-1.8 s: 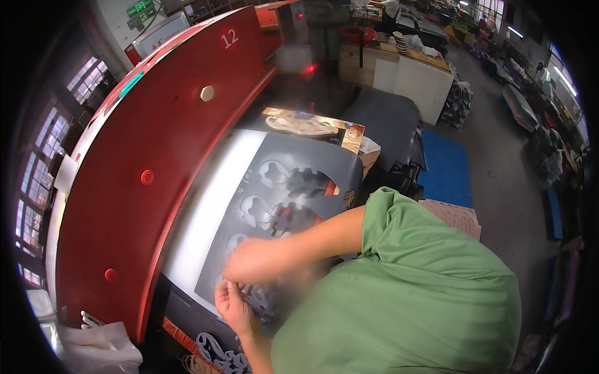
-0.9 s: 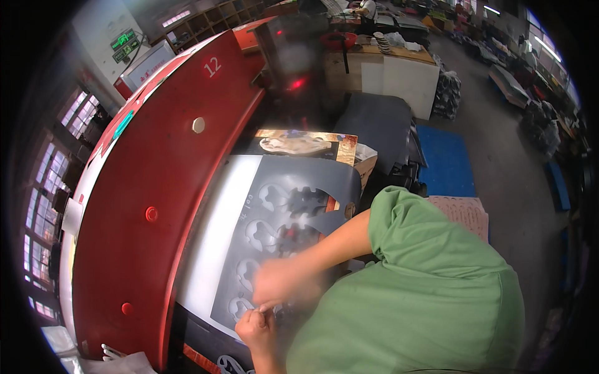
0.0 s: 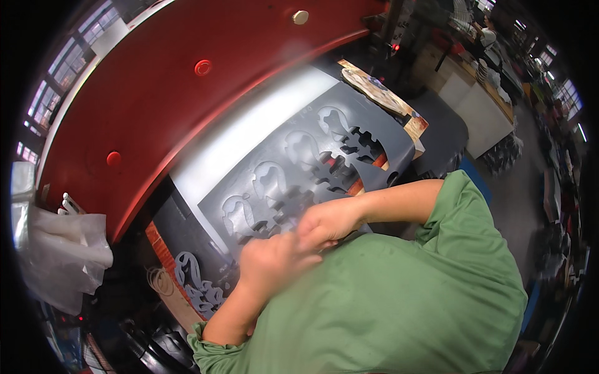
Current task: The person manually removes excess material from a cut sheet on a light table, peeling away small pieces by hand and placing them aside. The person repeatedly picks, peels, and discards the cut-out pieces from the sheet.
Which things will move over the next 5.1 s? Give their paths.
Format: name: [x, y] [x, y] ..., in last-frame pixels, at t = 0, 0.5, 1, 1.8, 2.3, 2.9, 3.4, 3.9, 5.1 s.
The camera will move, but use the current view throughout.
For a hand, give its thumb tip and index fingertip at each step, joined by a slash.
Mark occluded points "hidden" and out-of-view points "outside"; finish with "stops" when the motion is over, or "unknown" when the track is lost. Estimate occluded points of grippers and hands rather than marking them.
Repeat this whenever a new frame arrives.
stack of gray cut-out pieces: [199, 287] [199, 287] [199, 287] [199, 287] [199, 287] [206, 305] [201, 299] [185, 297] [193, 304]
left hand: [315, 256]/[291, 246] [300, 260]/[296, 261] [254, 273]/[244, 282] [173, 308]/[182, 311] [178, 311]/[191, 314] [173, 315]/[179, 315] [224, 299]/[203, 314] [215, 309]/[195, 317] [215, 312]/[201, 314]
right hand: [299, 251]/[322, 249] [314, 262]/[328, 257] [347, 194]/[355, 199] [220, 222]/[226, 213] [250, 296]/[233, 298] [187, 257]/[174, 259] [198, 264]/[184, 256] [187, 262]/[172, 252] [188, 265]/[177, 254]

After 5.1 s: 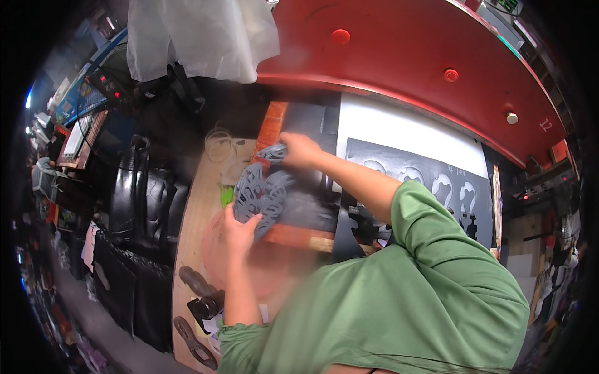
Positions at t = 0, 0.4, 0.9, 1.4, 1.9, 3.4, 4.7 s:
stack of gray cut-out pieces: [262, 190] [265, 197] [259, 195] [262, 181] [262, 181] [264, 184] [292, 208]
left hand: [260, 215]/[244, 204] [258, 215]/[254, 206] [224, 202]/[240, 192] [243, 189]/[237, 179] [243, 191]/[239, 179] [246, 185]/[240, 181] [287, 248]/[272, 239]
right hand: [282, 161]/[282, 145] [283, 168]/[281, 139] [269, 219]/[246, 190] [268, 200]/[252, 171] unknown

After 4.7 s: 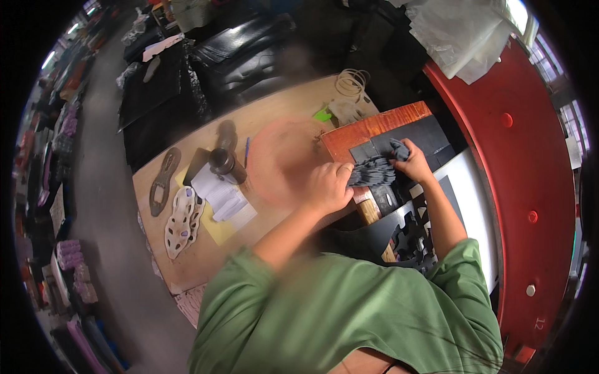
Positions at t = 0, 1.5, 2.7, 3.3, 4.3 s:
large gray sheet with cut-out holes: [402, 238] [438, 280] outside outside outside
left hand: [350, 188]/[352, 169] [337, 221]/[345, 213] outside outside outside
right hand: [394, 159]/[400, 146] [437, 295]/[439, 297] outside outside outside

